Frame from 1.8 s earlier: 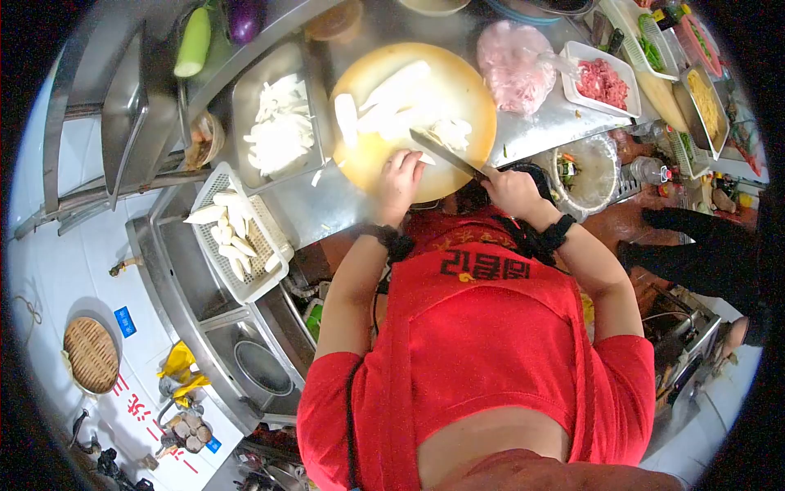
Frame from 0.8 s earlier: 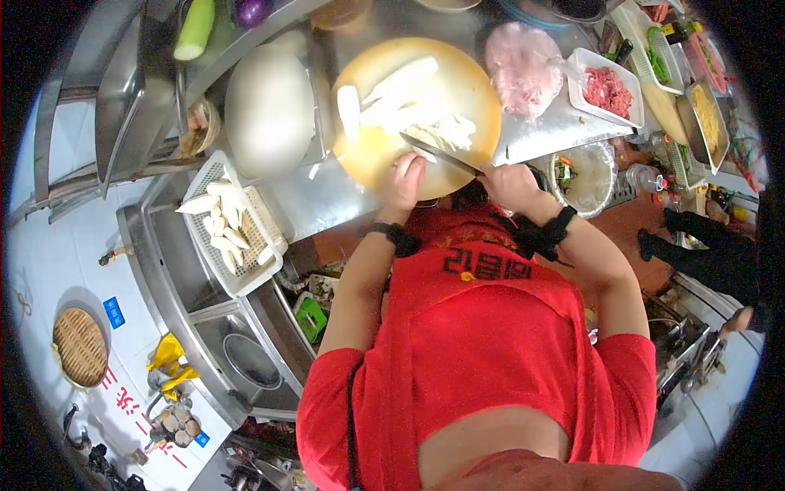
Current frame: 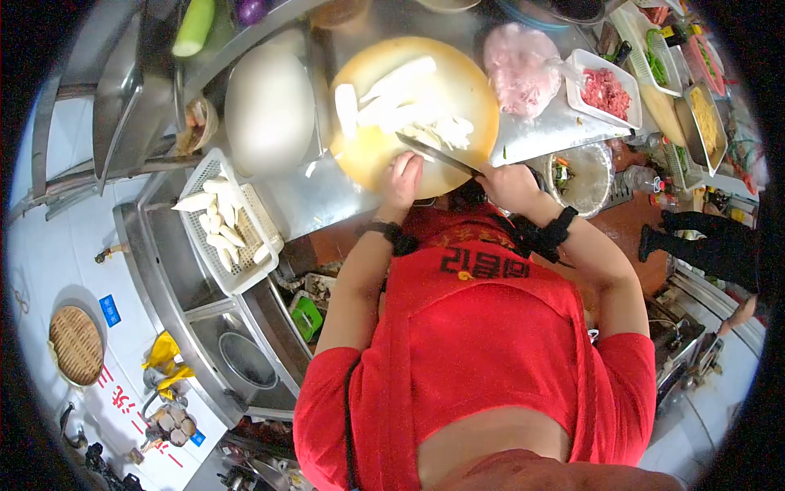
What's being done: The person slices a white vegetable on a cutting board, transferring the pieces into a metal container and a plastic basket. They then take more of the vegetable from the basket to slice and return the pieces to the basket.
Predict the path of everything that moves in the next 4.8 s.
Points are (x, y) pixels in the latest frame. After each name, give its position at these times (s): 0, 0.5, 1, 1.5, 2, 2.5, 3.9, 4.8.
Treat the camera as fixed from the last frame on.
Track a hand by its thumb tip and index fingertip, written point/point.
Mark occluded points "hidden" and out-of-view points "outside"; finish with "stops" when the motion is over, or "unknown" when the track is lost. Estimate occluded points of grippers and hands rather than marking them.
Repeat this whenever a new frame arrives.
steel cleaver: (438, 153) (440, 157) (440, 158) (444, 160) (443, 145) (490, 136) (332, 123) (466, 144)
pile of white vegetable slices: (444, 133) (444, 133) (444, 133) (444, 133) (444, 133) (450, 128) (265, 96) hidden
left hand: (421, 163)/(420, 158) (420, 163)/(419, 159) (420, 163)/(419, 159) (420, 163)/(419, 160) (419, 160)/(416, 153) (464, 139)/(436, 117) (273, 106)/(250, 91) (405, 137)/(394, 125)
right hand: (478, 181)/(488, 178) (483, 184)/(493, 178) (480, 184)/(487, 175) (486, 188)/(493, 179) (483, 178)/(492, 171) (507, 176)/(508, 178) (413, 143)/(397, 120) (507, 188)/(505, 170)

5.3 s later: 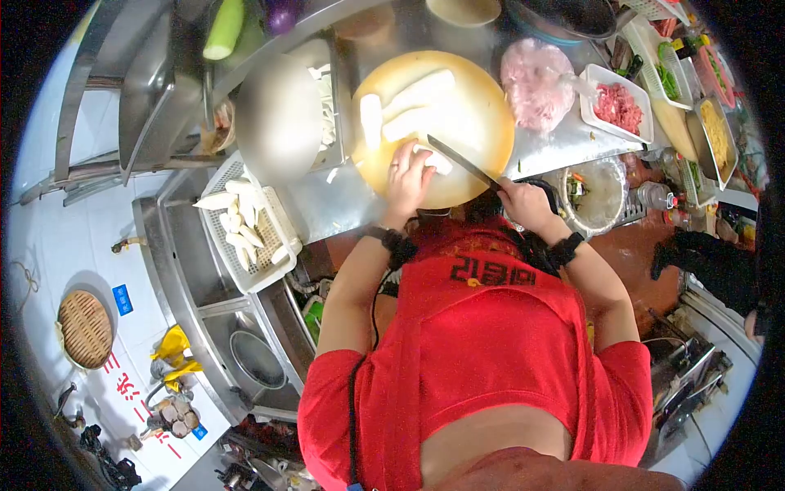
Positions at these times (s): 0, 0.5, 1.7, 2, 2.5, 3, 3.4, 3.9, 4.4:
steel cleaver: (462, 161) (465, 163) (452, 161) (453, 160) (455, 162) (452, 163) (445, 163) (449, 165) (469, 157)
left hand: (430, 168)/(424, 152) (437, 178)/(434, 170) (437, 177)/(436, 172) (436, 177)/(435, 171) (436, 177)/(434, 171) (437, 177)/(434, 170) (437, 177)/(434, 171) (436, 176)/(433, 170) (435, 176)/(433, 156)
right hand: (501, 195)/(501, 181) (507, 196)/(509, 185) (492, 191)/(502, 189) (493, 189)/(502, 186) (497, 194)/(506, 185) (490, 192)/(497, 184) (484, 192)/(494, 187) (490, 195)/(497, 191) (502, 188)/(507, 178)

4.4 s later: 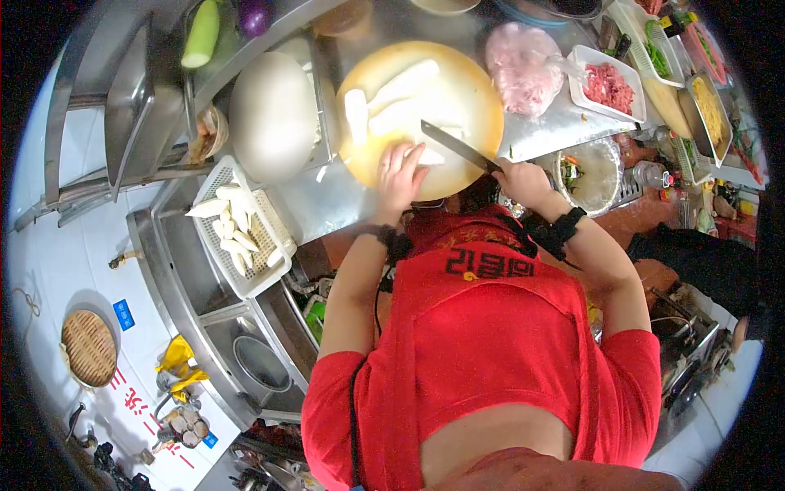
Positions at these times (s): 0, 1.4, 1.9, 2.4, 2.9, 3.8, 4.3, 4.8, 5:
steel cleaver: (459, 146) (442, 148) (440, 149) (435, 151) (432, 152) (441, 148) (435, 150) stops
left hand: (425, 167)/(421, 147) (423, 169)/(428, 160) stops
right hand: (495, 176)/(499, 165) (484, 172)/(492, 166) (484, 173)/(494, 169) (476, 176)/(486, 170) stops

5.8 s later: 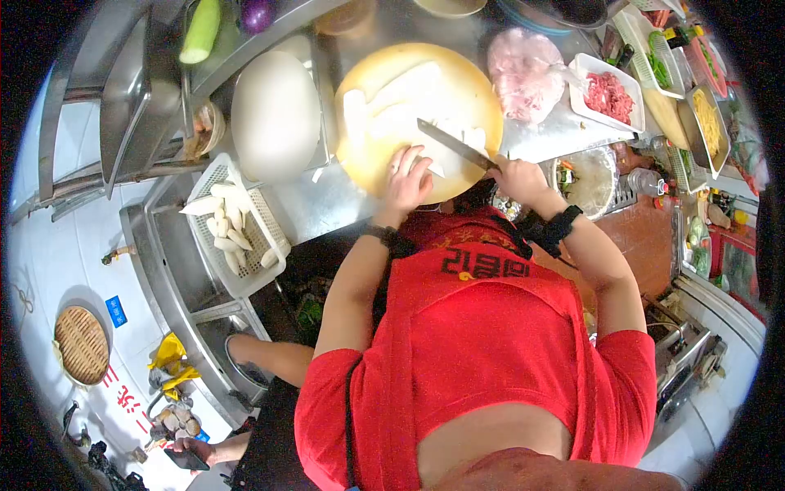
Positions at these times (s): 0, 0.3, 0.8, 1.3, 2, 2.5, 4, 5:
steel cleaver: (455, 145) (452, 146) (445, 155) (434, 156) (436, 158) (439, 159) (435, 161) (479, 134)
left hand: (427, 170)/(427, 161) (424, 164)/(419, 156) (428, 169)/(427, 164) (427, 171)/(427, 167) (427, 170)/(426, 167) (427, 169)/(426, 166) (428, 170)/(427, 165) (478, 136)/(453, 113)
right hand: (491, 175)/(495, 164) (487, 178)/(497, 173) (484, 186)/(493, 182) (471, 185)/(481, 178) (473, 187)/(484, 182) (480, 188)/(488, 183) (475, 187)/(483, 186) (497, 177)/(501, 175)

